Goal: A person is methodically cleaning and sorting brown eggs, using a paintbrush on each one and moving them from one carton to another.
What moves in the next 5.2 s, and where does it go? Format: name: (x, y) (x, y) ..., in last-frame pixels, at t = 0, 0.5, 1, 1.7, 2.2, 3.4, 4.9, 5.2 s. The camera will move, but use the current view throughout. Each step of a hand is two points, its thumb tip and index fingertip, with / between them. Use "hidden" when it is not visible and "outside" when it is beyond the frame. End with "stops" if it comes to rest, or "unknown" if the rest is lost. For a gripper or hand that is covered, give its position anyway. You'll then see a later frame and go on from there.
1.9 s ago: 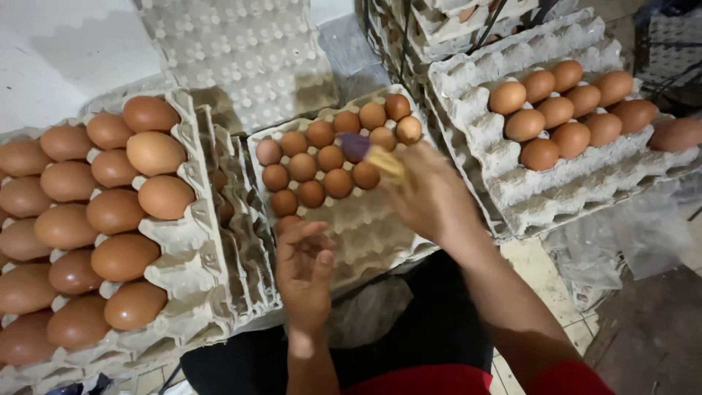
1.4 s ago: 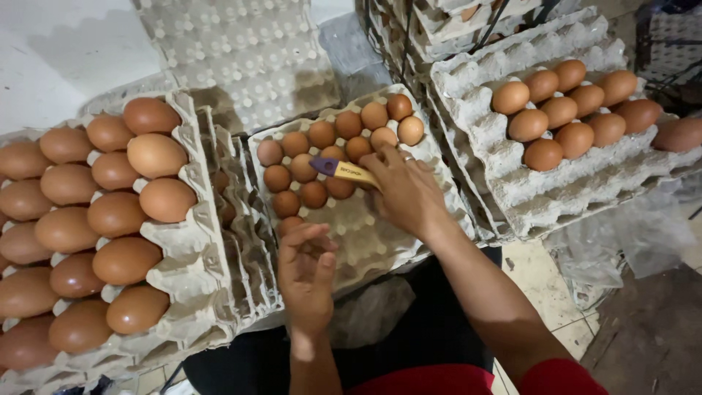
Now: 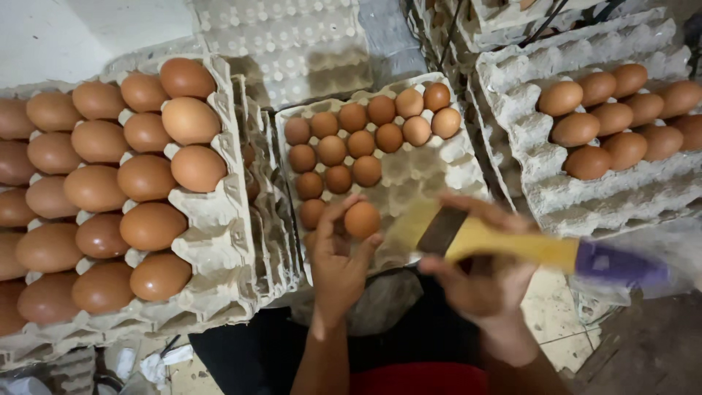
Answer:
yellow paintbrush with purple handle tip: (516, 245) (461, 226) (452, 266) (428, 271) (437, 276) (506, 212) outside outside
brown egg: (362, 219) (358, 223) (354, 226) (349, 225) (351, 222) (365, 223) outside outside
left hand: (380, 234)/(354, 198) (382, 247)/(373, 211) (347, 236)/(358, 208) (336, 229)/(356, 209) (343, 228)/(355, 202) (359, 233)/(359, 200) (379, 247)/(370, 213) (381, 243)/(373, 213)
right hand: (421, 265)/(481, 216) (395, 246)/(433, 209) (399, 273)/(417, 244) (374, 285)/(398, 264) (382, 278)/(408, 253) (415, 223)/(470, 205) (701, 162)/outside (691, 166)/outside

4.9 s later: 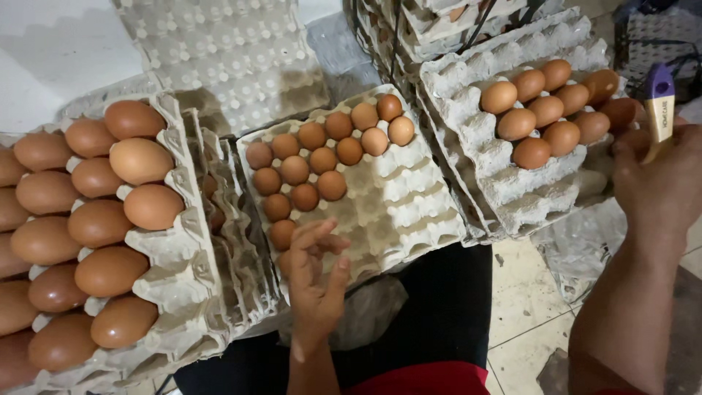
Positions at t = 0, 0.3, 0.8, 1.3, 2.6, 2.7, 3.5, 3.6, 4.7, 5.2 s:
yellow paintbrush with purple handle tip: (660, 115) (668, 116) (624, 187) (349, 142) (403, 171) (406, 172) (424, 191) (448, 207) (407, 309) (417, 281)
light brown egg: (375, 142) (375, 142) (375, 142) hidden (336, 251) (336, 252) (324, 240) (329, 239) (332, 242) (335, 245)
left hand: (343, 257)/(329, 226) (344, 254)/(333, 226) (337, 253)/(328, 230) (317, 261)/(311, 242) (359, 263)/(320, 241) (358, 265)/(319, 245) (323, 258)/(309, 217) (339, 257)/(313, 217) (314, 254)/(335, 227) (319, 252)/(332, 227)
right hand: (626, 139)/(664, 132) (619, 144)/(658, 130) (548, 190)/(570, 188) (382, 154)/(360, 133) (375, 212)/(392, 181) (378, 215)/(395, 182) (381, 224)/(406, 186) (380, 250)/(412, 200) (361, 314)/(367, 284) (356, 287)/(379, 258)

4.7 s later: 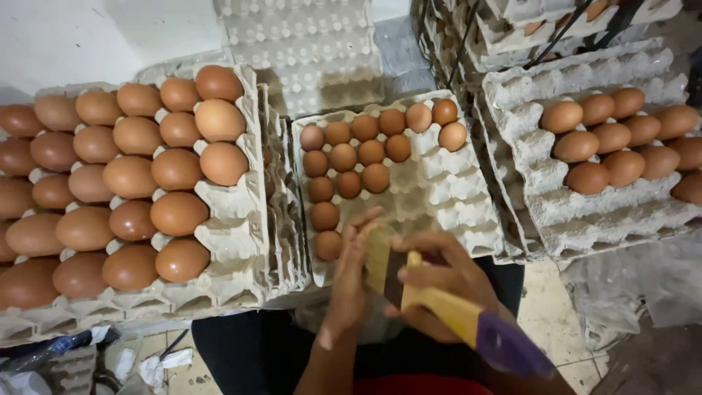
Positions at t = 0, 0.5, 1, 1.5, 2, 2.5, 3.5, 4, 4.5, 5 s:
yellow paintbrush with purple handle tip: (444, 304) (460, 278) (446, 284) (500, 203) (450, 233) (491, 264) (433, 285) (460, 219) (490, 246) outside
light brown egg: (373, 232) (374, 235) (367, 232) (379, 227) (375, 229) (375, 224) (361, 229) (370, 238) (435, 243) (679, 193)
left hand: (358, 237)/(380, 216) (362, 236)/(376, 216) (350, 228)/(376, 212) (386, 246)/(375, 213) (389, 240)/(381, 212) (371, 237)/(372, 203) (343, 225)/(367, 211) (377, 252)/(362, 222) (413, 270)/(379, 213) (389, 255)/(366, 214)
right hand: (397, 301)/(409, 273) (396, 274)/(426, 248) (390, 292)/(412, 257) (417, 241)/(448, 201) (393, 244)/(423, 210) (413, 272)/(443, 233) (385, 288)/(395, 257) (411, 238)/(427, 224) (443, 260)/(456, 225) (665, 190)/outside

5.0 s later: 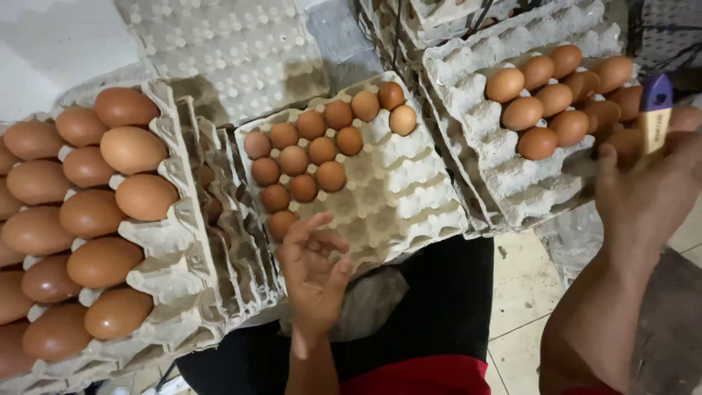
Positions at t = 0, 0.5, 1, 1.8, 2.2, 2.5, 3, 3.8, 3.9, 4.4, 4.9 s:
yellow paintbrush with purple handle tip: (655, 123) (650, 125) (369, 176) (310, 176) (339, 183) (339, 229) (399, 166) (413, 248) (417, 221) (397, 281) (398, 282)
brown egg: (330, 176) (330, 176) (330, 176) (328, 190) (327, 199) (331, 241) (325, 244) (328, 236) (331, 234) (316, 234) (323, 234)
left hand: (347, 259)/(317, 220) (344, 258)/(320, 222) (310, 253)/(292, 229) (306, 251)/(293, 230) (307, 245)/(286, 216) (316, 244)/(314, 218) (350, 255)/(314, 232) (346, 250)/(331, 223) (352, 246)/(330, 221) (309, 244)/(317, 214) (304, 234)/(328, 213)
right hand: (609, 145)/(666, 139) (602, 147)/(650, 135) (357, 209)/(363, 174) (332, 192)/(316, 166) (329, 219)/(324, 178) (330, 260)/(320, 216) (378, 200)/(397, 165) (356, 273)/(380, 240) (359, 252)/(392, 217) (352, 306)/(368, 265) (355, 292)/(370, 259)

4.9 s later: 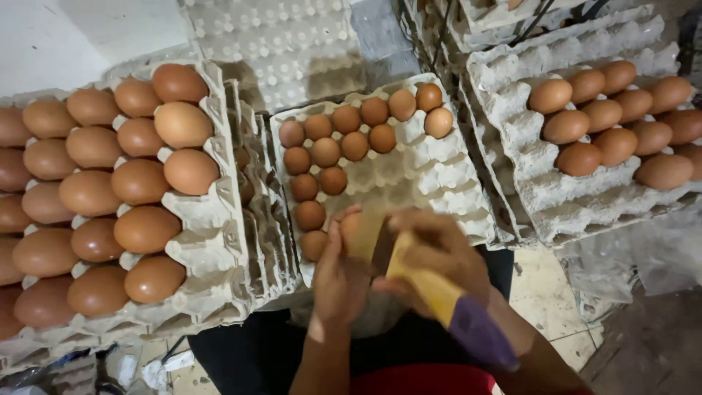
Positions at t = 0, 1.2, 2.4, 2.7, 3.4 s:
yellow paintbrush with purple handle tip: (428, 285) (453, 286) (442, 205) (479, 236) (686, 176)
brown egg: (352, 229) (363, 233) (380, 238) (431, 235) (634, 180)
left hand: (334, 227)/(359, 210) (346, 235)/(370, 210) (395, 258)/(370, 228) (405, 267)/(376, 225) (383, 256)/(360, 222)
right hand: (383, 290)/(403, 259) (399, 295)/(420, 264) (404, 247)/(409, 213) (430, 256)/(446, 217) (619, 186)/(667, 199)

